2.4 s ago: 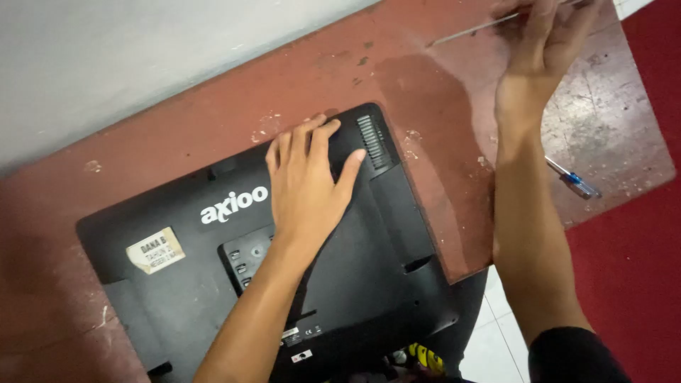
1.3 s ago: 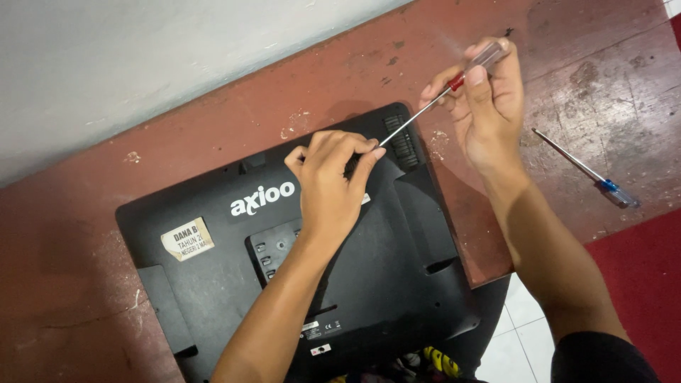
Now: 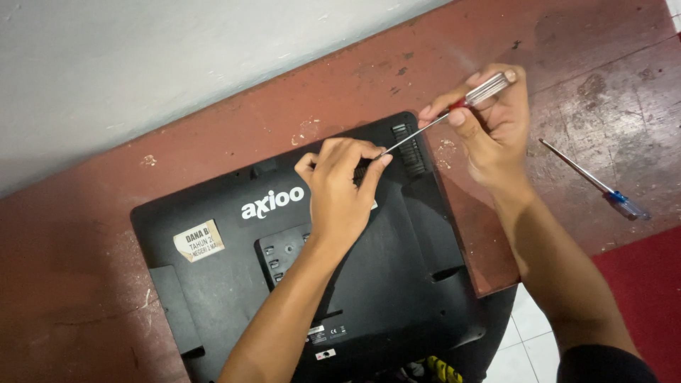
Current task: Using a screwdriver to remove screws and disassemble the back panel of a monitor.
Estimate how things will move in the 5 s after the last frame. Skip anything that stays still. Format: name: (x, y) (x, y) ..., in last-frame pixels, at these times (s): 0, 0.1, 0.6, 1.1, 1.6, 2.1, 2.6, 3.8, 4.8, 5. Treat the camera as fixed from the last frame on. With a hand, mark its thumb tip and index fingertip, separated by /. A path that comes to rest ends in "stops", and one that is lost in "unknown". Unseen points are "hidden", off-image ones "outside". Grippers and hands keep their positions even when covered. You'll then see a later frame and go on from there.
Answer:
red-collared clear-handled screwdriver: (447, 114) (448, 114) (447, 113) (479, 50) (459, 49) (446, 62) (437, 67) (416, 99) (418, 94) (408, 87)
small dark screw: (381, 155) (382, 154) (380, 154) (410, 93) (399, 91) (400, 92) (401, 90) hidden hidden hidden
left hand: (386, 156)/(382, 160) (385, 156)/(383, 161) (403, 171)/(378, 129) (408, 166)/(377, 127) (404, 158)/(375, 116) (402, 156)/(375, 114) (404, 155)/(376, 113) (403, 158)/(376, 120) (400, 165)/(375, 133) (401, 164)/(375, 132)
right hand: (452, 112)/(477, 88) (450, 111)/(474, 88) (456, 103)/(476, 78) (481, 37)/outside (467, 43)/(483, 1) (449, 68)/(460, 22) (431, 77)/(447, 28) (416, 107)/(407, 80) (401, 105)/(411, 82) (414, 69)/(393, 59)

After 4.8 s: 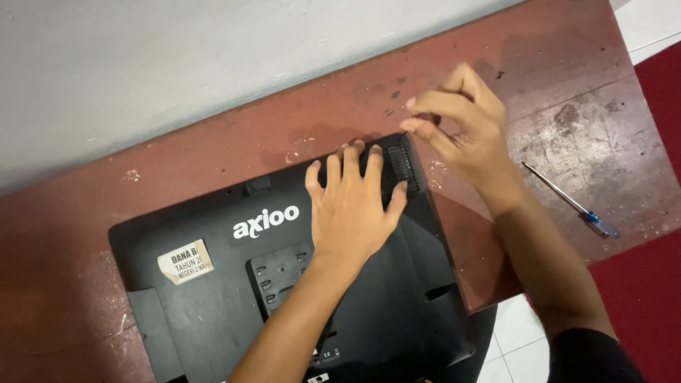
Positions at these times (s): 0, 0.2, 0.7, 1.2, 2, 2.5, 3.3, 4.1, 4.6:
right hand: (404, 127)/(415, 106) (422, 95)/(402, 85) (433, 107)/(417, 89) (417, 115)/(409, 89) (407, 117)/(429, 98) (406, 119)/(423, 102) (430, 107)/(421, 87) (423, 108)/(433, 86) (420, 110)/(420, 87)

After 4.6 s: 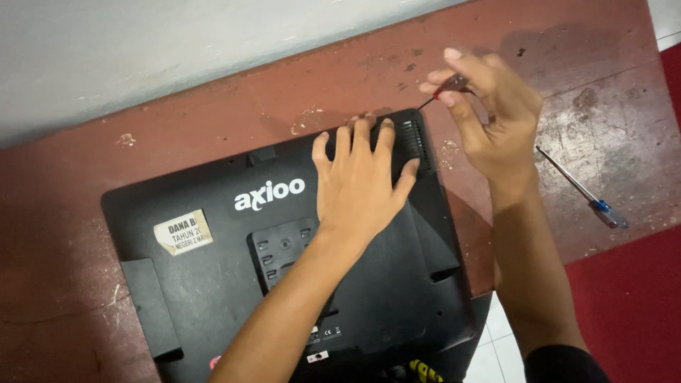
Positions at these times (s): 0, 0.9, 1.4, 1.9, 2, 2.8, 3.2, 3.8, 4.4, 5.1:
red-collared clear-handled screwdriver: (439, 94) (453, 98) (451, 95) (451, 90) (450, 93) (441, 89) (438, 91) (427, 103) (441, 82) (446, 93)
right hand: (443, 87)/(447, 60) (448, 86)/(453, 73) (430, 88)/(454, 69) (443, 85)/(463, 78) (445, 80)/(456, 67) (450, 88)/(446, 61) (413, 96)/(441, 69) (402, 102)/(423, 88) (441, 72)/(449, 52) (431, 85)/(452, 56)

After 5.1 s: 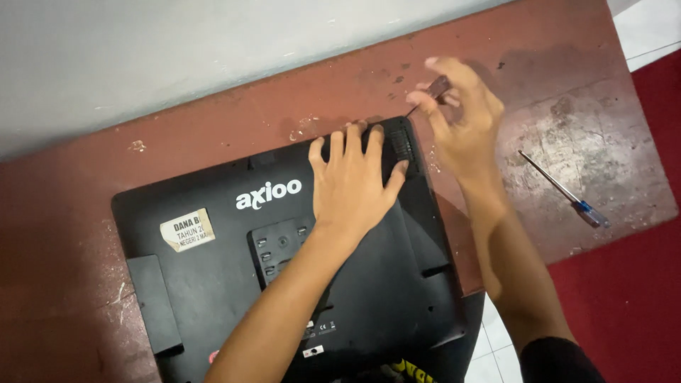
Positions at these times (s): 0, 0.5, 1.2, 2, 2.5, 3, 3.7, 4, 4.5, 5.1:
red-collared clear-handled screwdriver: (428, 96) (489, 147) (543, 102) (553, 96) (551, 104) (516, 150) (434, 230) (431, 228) (433, 228) (421, 267)
small dark screw: hidden hidden (496, 77) (502, 76) (499, 79) (453, 131) (366, 247) (364, 246) (363, 245) (355, 251)
left hand: (401, 163)/(375, 133) (407, 163)/(364, 132) (403, 163)/(362, 130) (404, 164)/(365, 129) (403, 165)/(368, 130) (412, 184)/(407, 161) (368, 276)/(365, 262) (360, 273)/(358, 272) (359, 266)/(356, 268) (353, 251)/(352, 256)
right hand: (414, 89)/(431, 64) (526, 128)/(505, 113) (545, 100)/(563, 104) (554, 93)/(572, 97) (555, 103)/(573, 111) (524, 151)/(552, 153) (449, 231)/(472, 205) (446, 229)/(467, 203) (444, 228)/(469, 203) (413, 264)/(444, 260)

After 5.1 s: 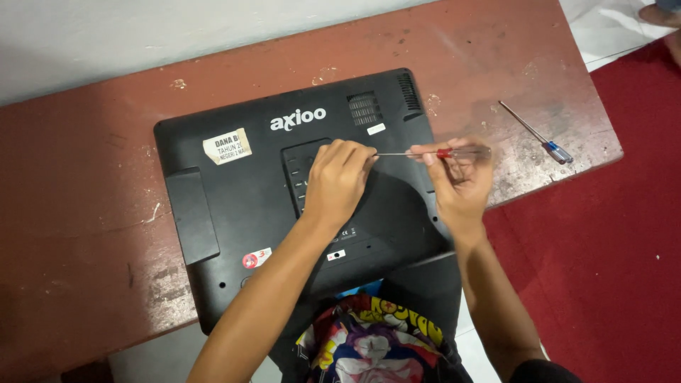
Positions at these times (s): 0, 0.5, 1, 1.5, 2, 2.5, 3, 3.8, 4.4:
red-collared clear-handled screwdriver: (432, 154) (441, 151) (437, 153) (440, 154) (449, 164) (437, 160) (273, 67) (153, 70) (151, 79)
black Axioo monitor: (313, 186) (313, 186) (313, 186) (311, 184) (330, 190) (323, 194) (320, 188) stops
small dark screw: (376, 155) (382, 160) (380, 162) (384, 165) (393, 179) (368, 175) (230, 120) (148, 118) (149, 121)
left hand: (374, 153)/(374, 156) (380, 160)/(383, 160) (403, 176)/(390, 136) (219, 167)/(155, 148) (241, 185)/(181, 162) (231, 187)/(170, 165) (83, 97)/(82, 79) (131, 110)/(153, 102) (130, 110)/(155, 111)
right hand: (425, 155)/(450, 143) (437, 151)/(457, 135) (433, 152)/(462, 129) (444, 155)/(461, 136) (449, 165)/(475, 140) (441, 156)/(465, 134) (269, 63)/(277, 31) (152, 76)/(142, 41) (148, 87)/(145, 59)

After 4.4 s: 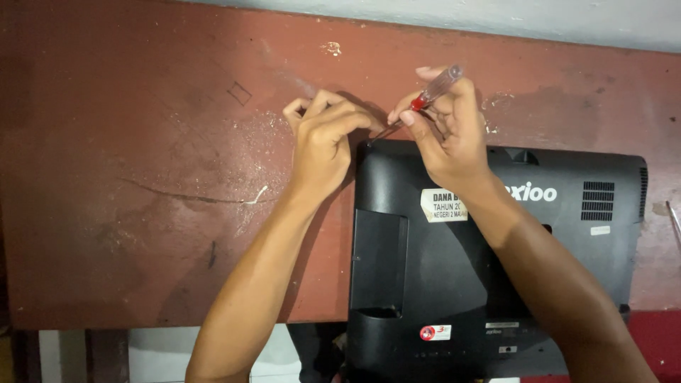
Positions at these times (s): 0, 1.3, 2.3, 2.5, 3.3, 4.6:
red-collared clear-handled screwdriver: (415, 106) (405, 126) (402, 130) (398, 138) (399, 132) (405, 140)
left hand: (347, 119)/(380, 134) (351, 123)/(371, 137) (393, 145)/(379, 144) (390, 146)/(382, 142) (389, 139)/(391, 138) (384, 144)/(388, 139)
right hand: (404, 114)/(421, 78) (389, 132)/(399, 107) (384, 142)/(386, 107) (395, 145)/(387, 124) (383, 145)/(381, 89) (383, 142)/(393, 116)

